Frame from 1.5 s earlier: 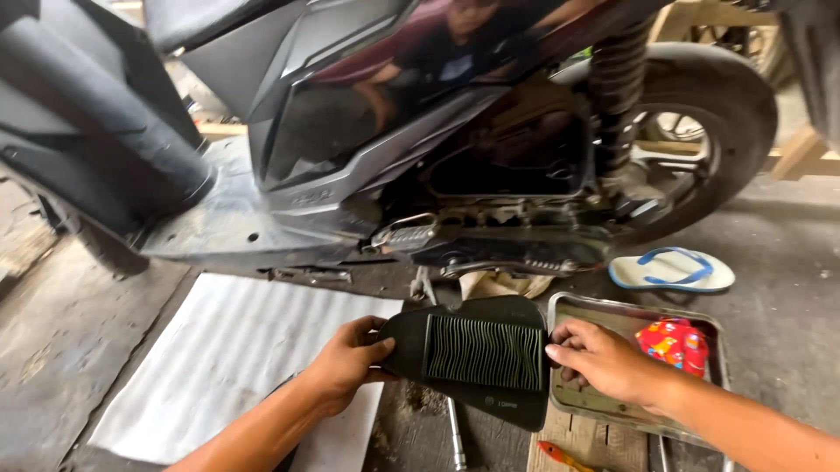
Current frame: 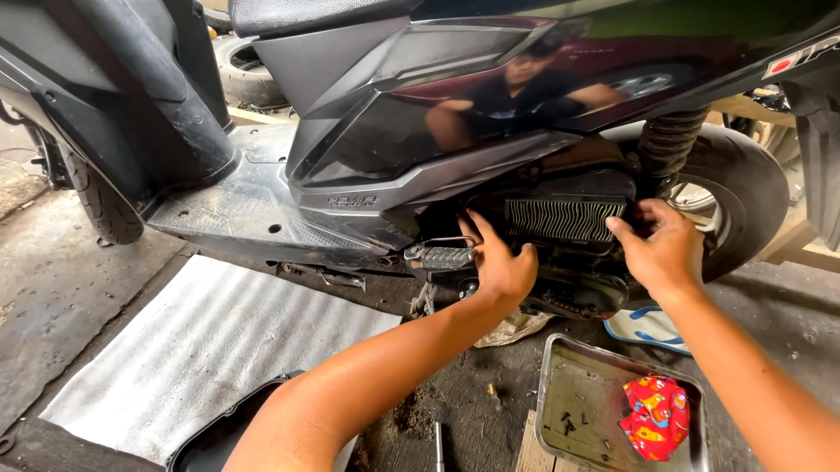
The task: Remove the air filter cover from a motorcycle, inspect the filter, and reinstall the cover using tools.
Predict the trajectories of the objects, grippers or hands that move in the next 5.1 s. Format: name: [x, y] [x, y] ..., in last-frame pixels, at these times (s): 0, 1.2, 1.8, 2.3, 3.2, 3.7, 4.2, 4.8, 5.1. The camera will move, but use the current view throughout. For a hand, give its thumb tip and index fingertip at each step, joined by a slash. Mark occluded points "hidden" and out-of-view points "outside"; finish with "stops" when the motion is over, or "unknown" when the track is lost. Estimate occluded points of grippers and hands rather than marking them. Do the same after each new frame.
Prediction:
pleated air filter in black frame: [556, 219] [566, 207] [573, 200] [585, 208] hidden hidden hidden [574, 214] [574, 214]
black plastic air filter cover: [226, 435] [226, 435] [226, 435] [226, 435] [226, 435] [245, 442] [242, 444] [562, 425] [576, 397]
left hand: [525, 248]/[469, 212] [541, 240]/[475, 204] [554, 221]/[482, 197] [568, 252]/[506, 194] [310, 374]/[318, 358] [250, 430]/[243, 410] [253, 421]/[258, 409] [491, 420]/[490, 414] [431, 372]/[422, 329]
right hand: [613, 224]/[638, 211] [616, 209]/[645, 199] [609, 207]/[630, 181] [612, 240]/[648, 188] unknown

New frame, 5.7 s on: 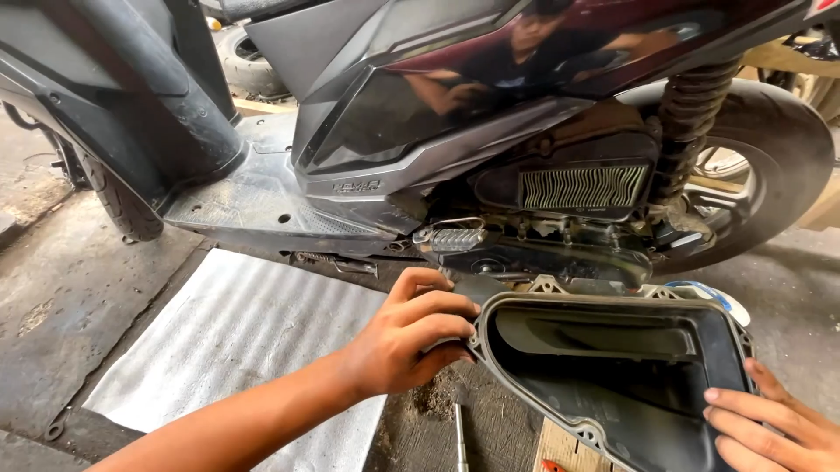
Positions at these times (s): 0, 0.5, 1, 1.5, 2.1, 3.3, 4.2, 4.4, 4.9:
black plastic air filter cover: [610, 374] [615, 375] [616, 377] [618, 376] [636, 376] [643, 372] stops
left hand: [470, 353]/[471, 328] [476, 350]/[471, 334] [477, 354]/[471, 327] [482, 358]/[479, 334] [485, 363]/[475, 352] [481, 368]/[467, 364] [481, 372]/[473, 364] stops
right hand: [716, 444]/[717, 447] [729, 450]/[724, 439] [736, 450]/[728, 437] [735, 447]/[729, 437] [745, 436]/[746, 438] [756, 422]/[758, 430] stops

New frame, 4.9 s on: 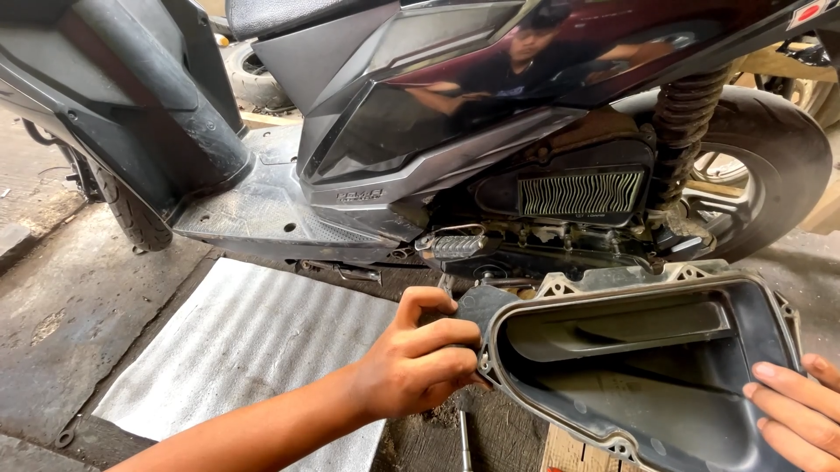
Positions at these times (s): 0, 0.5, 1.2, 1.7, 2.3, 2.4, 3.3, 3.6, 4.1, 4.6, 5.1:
black plastic air filter cover: [640, 372] [643, 370] [639, 364] [639, 367] [642, 362] [642, 362] [652, 262] [604, 227] [582, 213] [570, 211] [569, 212]
left hand: [485, 375]/[475, 362] [488, 376]/[489, 354] [483, 307]/[500, 296] [479, 312]/[490, 309] [475, 319]/[487, 300] [476, 316]/[485, 297] [581, 246]/[504, 244] [600, 235]/[534, 235] [579, 230]/[512, 236] [563, 223]/[507, 231] [566, 218]/[520, 222]
right hand: [759, 420]/[762, 429] [762, 419]/[766, 428] [768, 370]/[754, 312] [775, 365]/[762, 306] [776, 365]/[776, 297] [776, 366]/[776, 297] [763, 280]/[767, 227] [698, 242]/[709, 195] [641, 222]/[671, 167] [625, 216]/[660, 163] [609, 230]/[636, 166]

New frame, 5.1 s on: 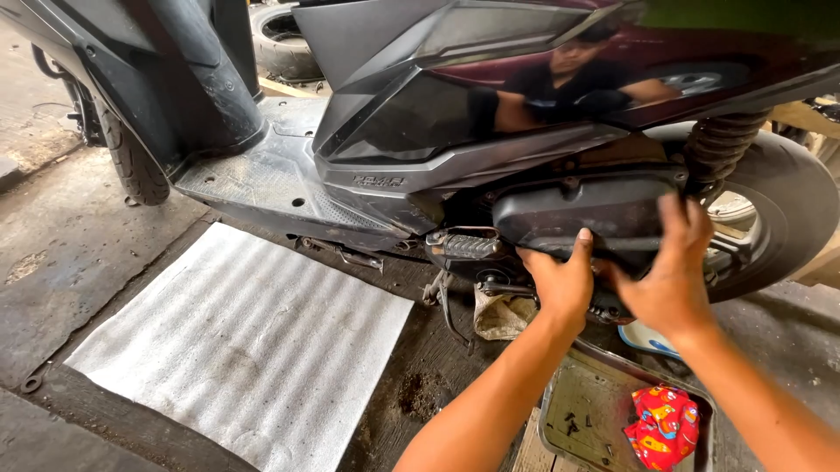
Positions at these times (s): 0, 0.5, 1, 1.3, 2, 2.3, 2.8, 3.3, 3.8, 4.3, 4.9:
black plastic air filter cover: [588, 229] [591, 215] [592, 208] [595, 212] [590, 198] [586, 204] [591, 211] [585, 211] [596, 207] [594, 200] [592, 207]
small dark screw: hidden hidden hidden hidden hidden hidden hidden hidden [592, 416] [761, 297] [680, 168]
left hand: [585, 235]/[535, 232] [538, 235]/[528, 246] [498, 203]/[490, 218] [498, 203]/[491, 215] [595, 251]/[585, 220] [564, 259]/[563, 166] [544, 230]/[590, 173] [574, 260]/[586, 169] [586, 269]/[595, 171] stops
right hand: [626, 253]/[665, 194] [590, 262]/[583, 204] [592, 262]/[584, 208] [595, 259]/[585, 206] [581, 234]/[577, 198] [578, 255]/[618, 191] [652, 273]/[677, 223] [611, 412]/[604, 404] [597, 420]/[594, 417] [755, 300]/[752, 289] [680, 185]/[683, 175]

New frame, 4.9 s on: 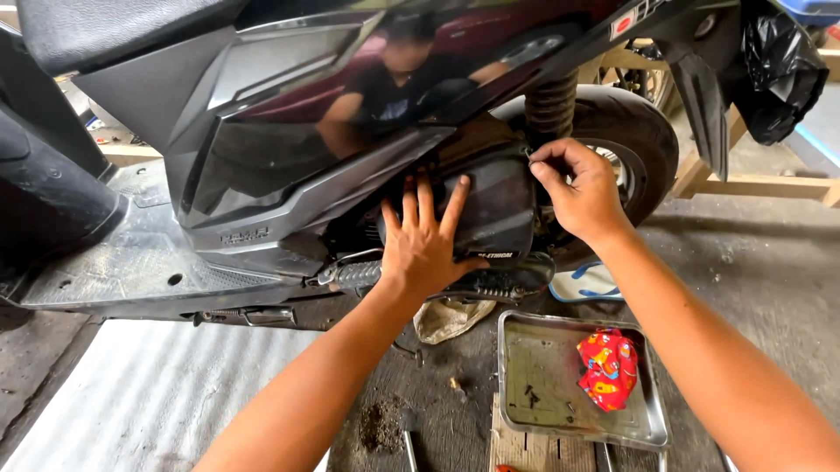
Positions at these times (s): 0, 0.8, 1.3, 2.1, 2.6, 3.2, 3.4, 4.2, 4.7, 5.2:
black plastic air filter cover: [470, 207] [472, 207] [472, 215] [463, 203] [453, 220] [444, 224] [437, 223] [459, 219] [479, 214] [475, 211]
small dark screw: [528, 153] [530, 150] hidden hidden hidden hidden hidden hidden hidden [509, 152]
small dark screw: hidden hidden hidden [552, 363] [443, 191] [443, 190] [437, 186] hidden hidden hidden
small dark screw: hidden hidden hidden hidden hidden hidden hidden hidden [536, 386] [539, 228]
left hand: [479, 265]/[460, 177] [462, 269]/[461, 180] [444, 264]/[460, 188] [429, 266]/[401, 192] [443, 260]/[411, 193] [443, 260]/[412, 197] [442, 259]/[412, 196] [424, 258]/[422, 189] stops
right hand: [533, 168]/[532, 159] [530, 156]/[537, 148] [577, 351]/[573, 345] [549, 371]/[542, 363] [451, 195]/[463, 184] [447, 194]/[460, 185] [441, 192]/[456, 179] [559, 369]/[557, 362] [542, 387]/[540, 382] [542, 236]/[542, 231]

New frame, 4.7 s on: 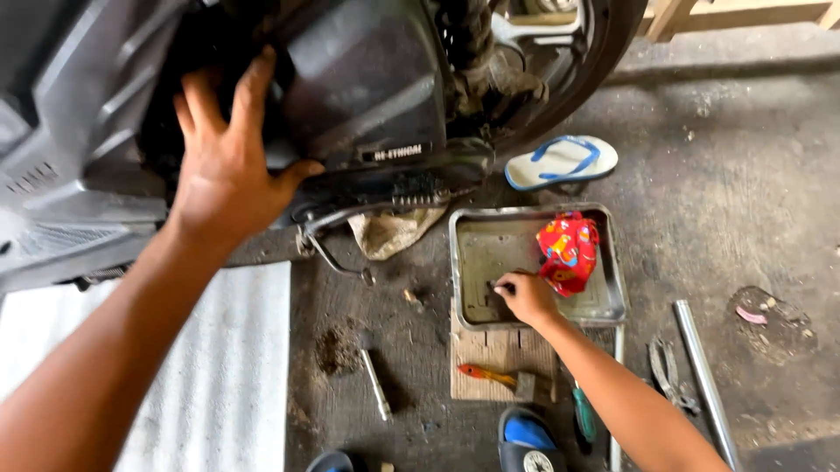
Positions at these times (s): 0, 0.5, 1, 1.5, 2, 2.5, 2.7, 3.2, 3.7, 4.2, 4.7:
black plastic air filter cover: [344, 89] [338, 85] [331, 88] [346, 87] [351, 89] [301, 111] stops
small dark screw: [495, 286] [459, 102] [451, 99] hidden hidden hidden hidden hidden hidden hidden hidden
small dark screw: hidden hidden hidden hidden [523, 280] [497, 251] [352, 197] hidden hidden hidden hidden
left hand: [310, 164]/[264, 56] [311, 169]/[265, 57] [309, 172]/[262, 61] [311, 170]/[266, 62] [324, 163]/[264, 80] [320, 282]/[309, 247] [342, 326]/[332, 293] [358, 414]/[377, 355] [353, 426]/[374, 360] [342, 422]/[344, 381] [280, 402]/[287, 398]
right hand: [501, 285]/[499, 281] [465, 113]/[463, 106] [456, 107]/[462, 98] [515, 194]/[513, 188] [524, 282]/[523, 279] [495, 258]/[490, 250] [379, 211]/[365, 209] [229, 135]/[236, 129] [235, 127]/[247, 113] [217, 114]/[256, 105] [394, 404]/[400, 404]

